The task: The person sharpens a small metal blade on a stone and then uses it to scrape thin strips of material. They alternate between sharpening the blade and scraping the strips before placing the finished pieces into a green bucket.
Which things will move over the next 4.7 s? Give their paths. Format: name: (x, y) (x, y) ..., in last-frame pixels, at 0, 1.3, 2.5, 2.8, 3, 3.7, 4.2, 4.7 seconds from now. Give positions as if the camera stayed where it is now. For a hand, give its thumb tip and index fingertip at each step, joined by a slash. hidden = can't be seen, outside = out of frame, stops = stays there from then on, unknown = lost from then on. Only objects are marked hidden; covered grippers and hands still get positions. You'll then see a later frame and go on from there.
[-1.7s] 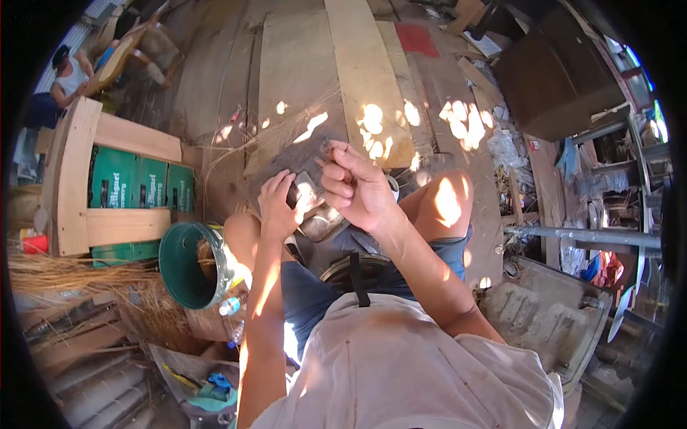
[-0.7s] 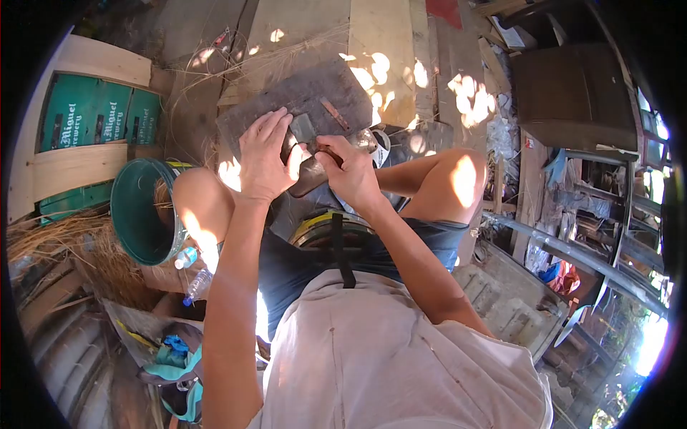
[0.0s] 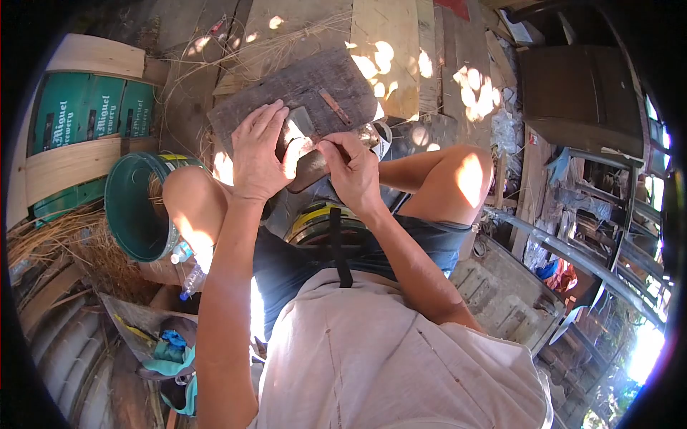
small metal blade with orange handle: (321, 146) hidden outside outside outside (296, 186) (302, 142) (304, 144)
left hand: (294, 143)/(284, 109) (304, 151)/(285, 109) outside outside outside (257, 168)/(238, 131) (296, 153)/(289, 116) (292, 149)/(288, 114)

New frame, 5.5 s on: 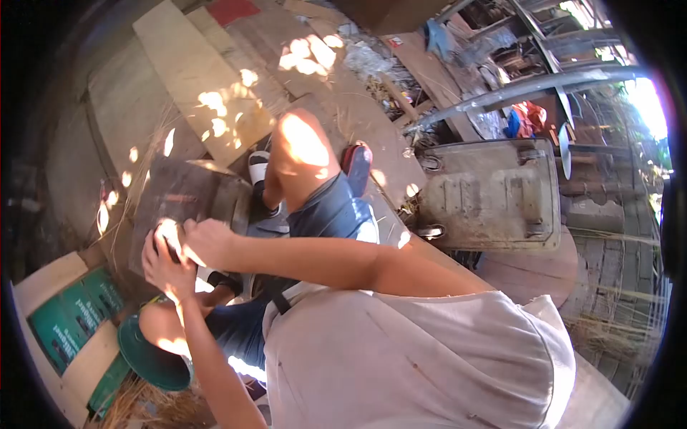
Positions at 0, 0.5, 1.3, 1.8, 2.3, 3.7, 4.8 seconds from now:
small metal blade with orange handle: hidden hidden hidden hidden (174, 240) hidden (189, 349)
left hand: (178, 242)/(158, 227) (175, 247)/(156, 232) (174, 252)/(152, 233) (175, 246)/(156, 231) (172, 250)/(151, 235) (178, 247)/(155, 230) (161, 302)/(149, 308)
right hand: (193, 256)/(191, 240) (187, 244)/(181, 228) (177, 239)/(167, 228) (179, 248)/(176, 230) (185, 239)/(172, 225) (181, 204)/(172, 200) (194, 163)/(193, 147)

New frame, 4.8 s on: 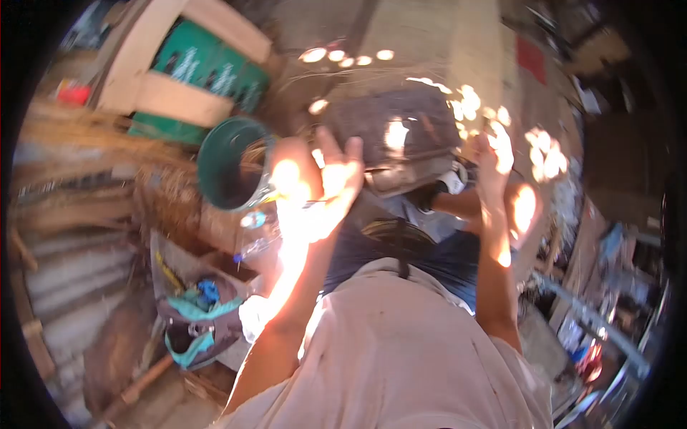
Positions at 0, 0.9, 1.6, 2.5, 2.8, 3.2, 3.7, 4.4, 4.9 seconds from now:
small metal blade with orange handle: (318, 202) hidden (219, 131) (409, 148) hidden hidden hidden hidden (406, 146)
left hand: (360, 155)/(333, 143) (249, 163)/(246, 166) (218, 142)/(223, 144) (400, 154)/(394, 117) (396, 149)/(398, 122) (399, 153)/(401, 121) (411, 157)/(412, 126) (397, 151)/(398, 123) (396, 149)/(399, 121)
right hand: (482, 134)/(486, 124) (266, 147)/(260, 124) (259, 147)/(254, 124) (415, 158)/(412, 144) (408, 161)/(413, 149) (404, 175)/(411, 170) (402, 159)/(409, 154) (407, 163)/(411, 164) (411, 167)/(417, 148)

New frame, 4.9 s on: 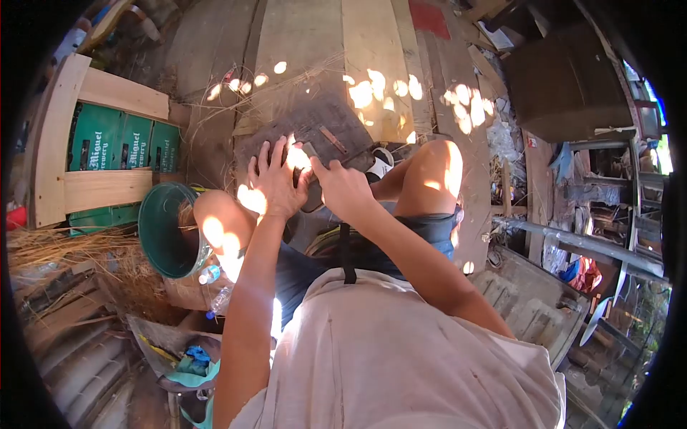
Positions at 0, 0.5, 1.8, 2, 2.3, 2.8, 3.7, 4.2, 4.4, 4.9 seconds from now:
left hand: (303, 172)/(296, 144) (298, 177)/(289, 147) (299, 174)/(289, 147) (301, 172)/(288, 146) (298, 175)/(286, 145) (321, 182)/(304, 140) (301, 174)/(289, 141) (300, 170)/(291, 144) stops
right hand: (322, 185)/(322, 164) (321, 180)/(316, 159) (316, 180)/(311, 158) (314, 172)/(306, 151) (312, 174)/(310, 161) (313, 190)/(315, 187) (315, 174)/(305, 150) (320, 181)/(317, 159) (322, 180)/(316, 158) (322, 171)/(311, 146)

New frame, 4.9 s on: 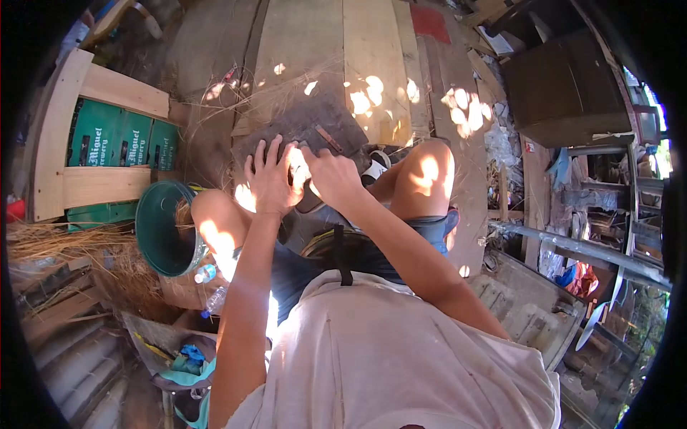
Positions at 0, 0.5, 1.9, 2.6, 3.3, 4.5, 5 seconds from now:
small metal blade with orange handle: hidden hidden hidden (352, 193) (306, 290) (283, 315) (320, 172)
left hand: (299, 167)/(293, 144) (301, 170)/(295, 144) (303, 177)/(293, 147) (358, 221)/(355, 187) (252, 289)/(287, 253) (253, 328)/(206, 276) (301, 181)/(288, 150)
right hand: (320, 173)/(309, 147) (319, 173)/(313, 154) (318, 177)/(315, 161) (358, 209)/(352, 212) (338, 314)/(316, 310) (311, 332)/(301, 327) (328, 171)/(325, 161)

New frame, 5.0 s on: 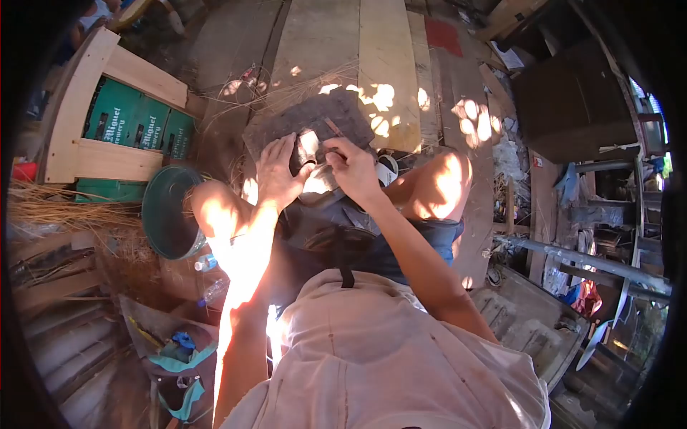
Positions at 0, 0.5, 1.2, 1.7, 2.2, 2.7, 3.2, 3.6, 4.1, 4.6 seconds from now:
small metal blade with orange handle: (325, 157) (313, 152) hidden hidden hidden hidden (318, 165) (303, 188) (272, 255) (259, 258)
left hand: (306, 165)/(296, 134) (307, 153)/(299, 132) (318, 152)/(311, 131) (318, 156)/(306, 132) (308, 158)/(301, 133) (307, 157)/(301, 134) (296, 145)/(284, 125) (292, 180)/(297, 174) (232, 194)/(257, 204) (222, 215)/(236, 215)
right hand: (332, 156)/(330, 146) (327, 166)/(318, 144) (323, 164)/(325, 158) (322, 163)/(324, 152) (326, 168)/(323, 152) (329, 172)/(326, 153) (335, 157)/(330, 157) (311, 189)/(309, 190) (273, 255)/(270, 260) (255, 265)/(258, 275)

